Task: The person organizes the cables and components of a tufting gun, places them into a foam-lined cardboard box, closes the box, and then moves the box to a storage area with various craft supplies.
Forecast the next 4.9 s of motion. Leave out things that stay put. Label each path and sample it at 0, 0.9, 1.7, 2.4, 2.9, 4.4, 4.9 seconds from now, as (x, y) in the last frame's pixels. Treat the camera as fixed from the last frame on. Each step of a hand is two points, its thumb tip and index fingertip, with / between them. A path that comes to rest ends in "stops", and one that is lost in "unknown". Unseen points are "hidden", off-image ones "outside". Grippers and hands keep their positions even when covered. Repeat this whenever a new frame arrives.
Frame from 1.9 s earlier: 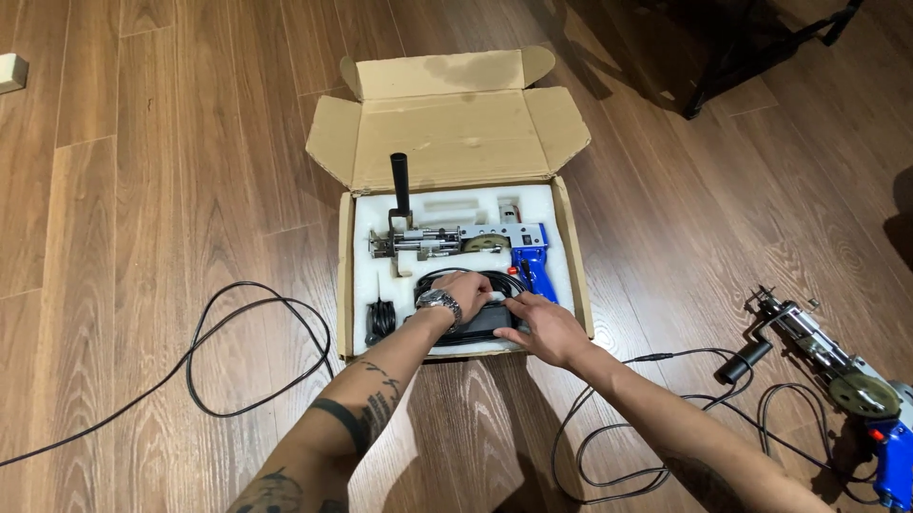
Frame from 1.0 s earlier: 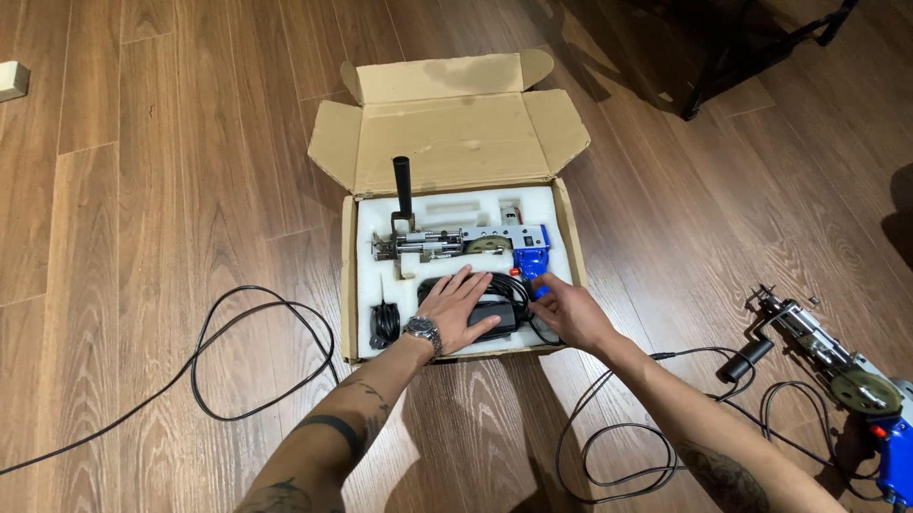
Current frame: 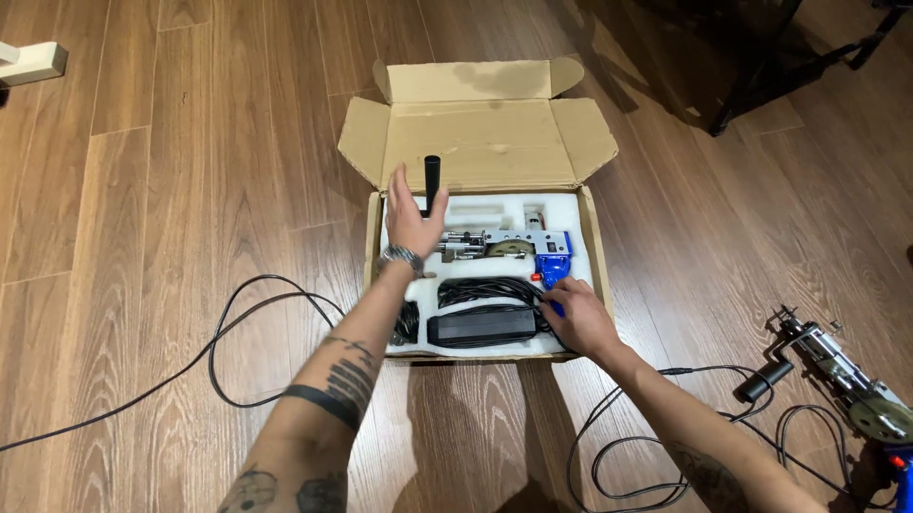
cardboard tufting gun box: (485, 239) (485, 239) (485, 239) (485, 239) (485, 239) (492, 226) (495, 263)
blue-handled tufting gun: (502, 247) (498, 246) (494, 242) (569, 303) stops
left hand: (447, 188)/(404, 165) (442, 308)/(441, 297) (438, 323)/(446, 302) (388, 257)/(384, 256) (360, 146)/(363, 175) (283, 186)/(353, 197) (355, 218)/(358, 214)
right hand: (544, 309)/(543, 302) (555, 298)/(548, 287) (557, 302)/(549, 287) (550, 258)/(553, 242) (592, 183)/(609, 184) (599, 215)/(609, 192) (614, 225)/(615, 204)

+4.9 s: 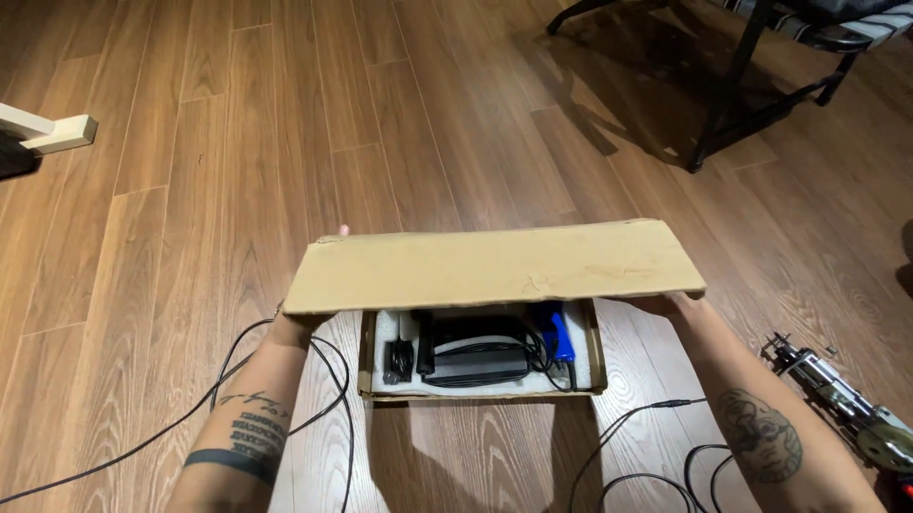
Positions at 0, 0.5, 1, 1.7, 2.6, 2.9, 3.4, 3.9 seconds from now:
left hand: (356, 252)/(359, 248) (315, 237)/(346, 253) (351, 203)/(380, 219) (363, 226)/(366, 219) (355, 220)/(362, 242) (352, 225)/(358, 245) (349, 232)/(356, 254) (367, 260)/(358, 262)
right hand: (609, 261)/(609, 241) (619, 273)/(616, 255) (620, 276)/(614, 262) (633, 277)/(614, 284) (548, 331)/(549, 330) (560, 352)/(558, 341) (552, 347)/(553, 342) (651, 291)/(622, 298)

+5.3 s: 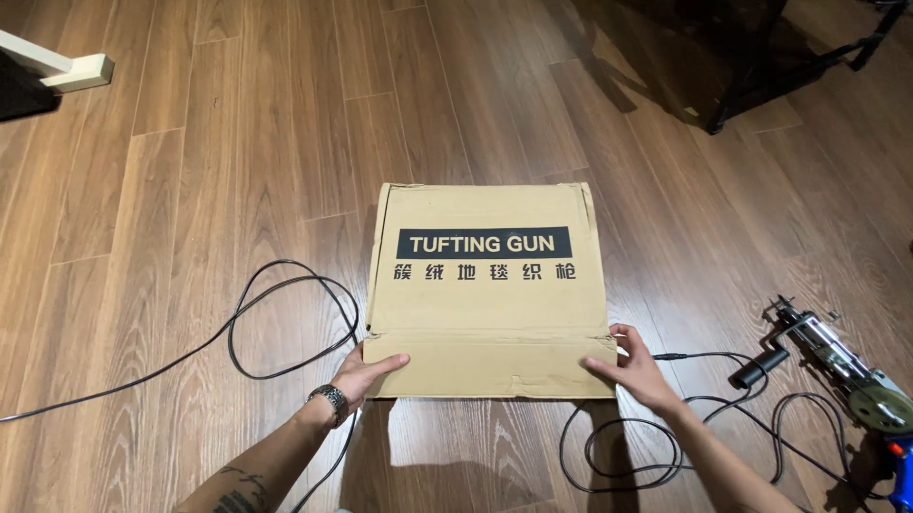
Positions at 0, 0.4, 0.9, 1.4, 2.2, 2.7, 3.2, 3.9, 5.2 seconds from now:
cardboard tufting gun box: (488, 285) (495, 279) (489, 277) (484, 278) (524, 302) (837, 400) outside hidden hidden
left hand: (406, 362)/(386, 346) (404, 379)/(374, 334) (405, 366)/(378, 326) (385, 331)/(377, 334) (408, 335)/(403, 346) (584, 336)/(572, 342) outside unknown
right hand: (585, 364)/(606, 332) (603, 376)/(613, 330) (603, 362)/(613, 294) (595, 314)/(598, 305) (645, 345)/(641, 343) outside unknown

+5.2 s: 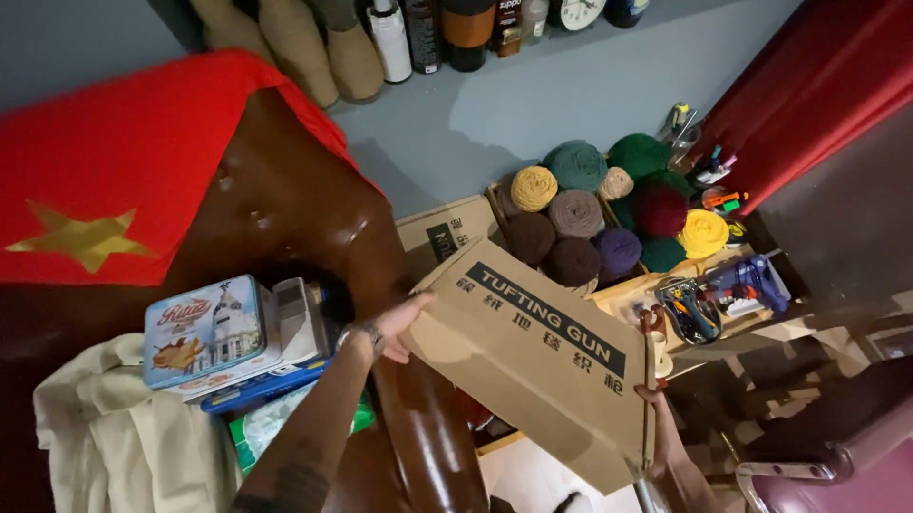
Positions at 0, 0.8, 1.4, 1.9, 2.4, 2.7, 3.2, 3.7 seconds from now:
cardboard tufting gun box: (535, 356) (515, 278) (520, 268) (502, 251) (484, 252) (477, 257) (474, 263) (468, 251)
left hand: (441, 288)/(417, 317) (493, 256)/(457, 252) (497, 285)/(467, 269) (481, 297)/(486, 314) (466, 294)/(476, 299) (457, 321)/(464, 324) (471, 335)/(455, 344) (474, 357)/(459, 357)
right hand: (642, 390)/(623, 391) (584, 302)/(555, 313) (562, 283)/(546, 287) (522, 280)/(516, 283) (483, 274)/(472, 282) (479, 279)/(468, 297) (527, 274)/(533, 249) (515, 289)/(511, 253)

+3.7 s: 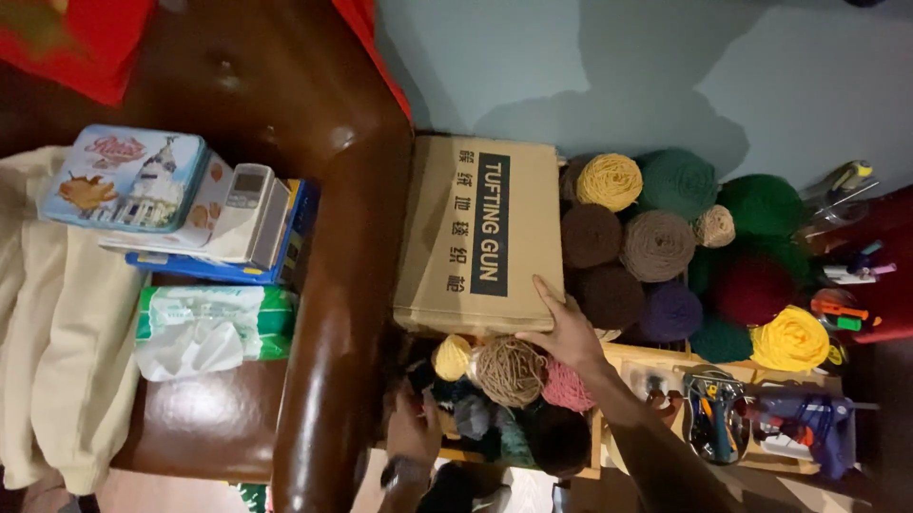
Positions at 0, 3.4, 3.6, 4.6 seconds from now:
cardboard tufting gun box: (479, 237) (425, 246) stops
wooden crate of yarn balls: (676, 254) (645, 183) (641, 177) (663, 151)
left hand: (429, 402)/(412, 390) (631, 286)/(617, 299) (629, 285)/(617, 290) (637, 254)/(646, 256)
right hand: (519, 339)/(536, 277) (759, 267)/(752, 265) (762, 234)/(748, 242) (754, 219)/(757, 216)

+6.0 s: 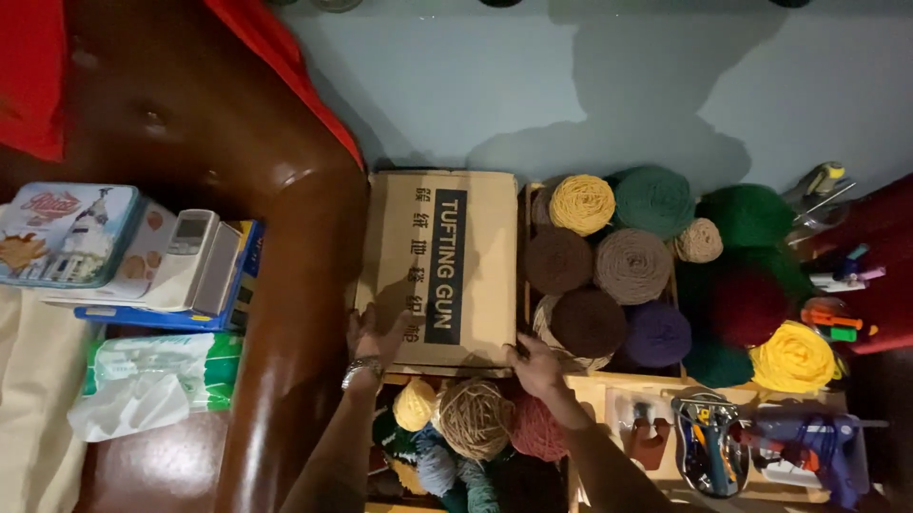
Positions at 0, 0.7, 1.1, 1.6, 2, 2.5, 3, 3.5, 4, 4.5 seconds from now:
cardboard tufting gun box: (439, 271) (449, 265) (450, 256) (452, 249) (453, 253) (452, 251) (448, 249) (471, 281) stops
left hand: (414, 307)/(377, 308) (419, 331)/(400, 327) (421, 298)/(415, 310) (378, 253)/(388, 244) (378, 249)/(381, 250) (366, 236)/(368, 236) (370, 247)/(350, 250) (436, 294)/(428, 300) (316, 420)/(312, 408) (188, 414)/(220, 395)
right hand: (502, 347)/(515, 336) (514, 337)/(526, 326) (523, 327)/(538, 315) (508, 292)/(534, 291) (501, 253)/(511, 275) (525, 274)/(523, 277) (513, 263)/(524, 267) (463, 293)/(471, 273) (386, 335)/(388, 323) (306, 281)/(361, 280)

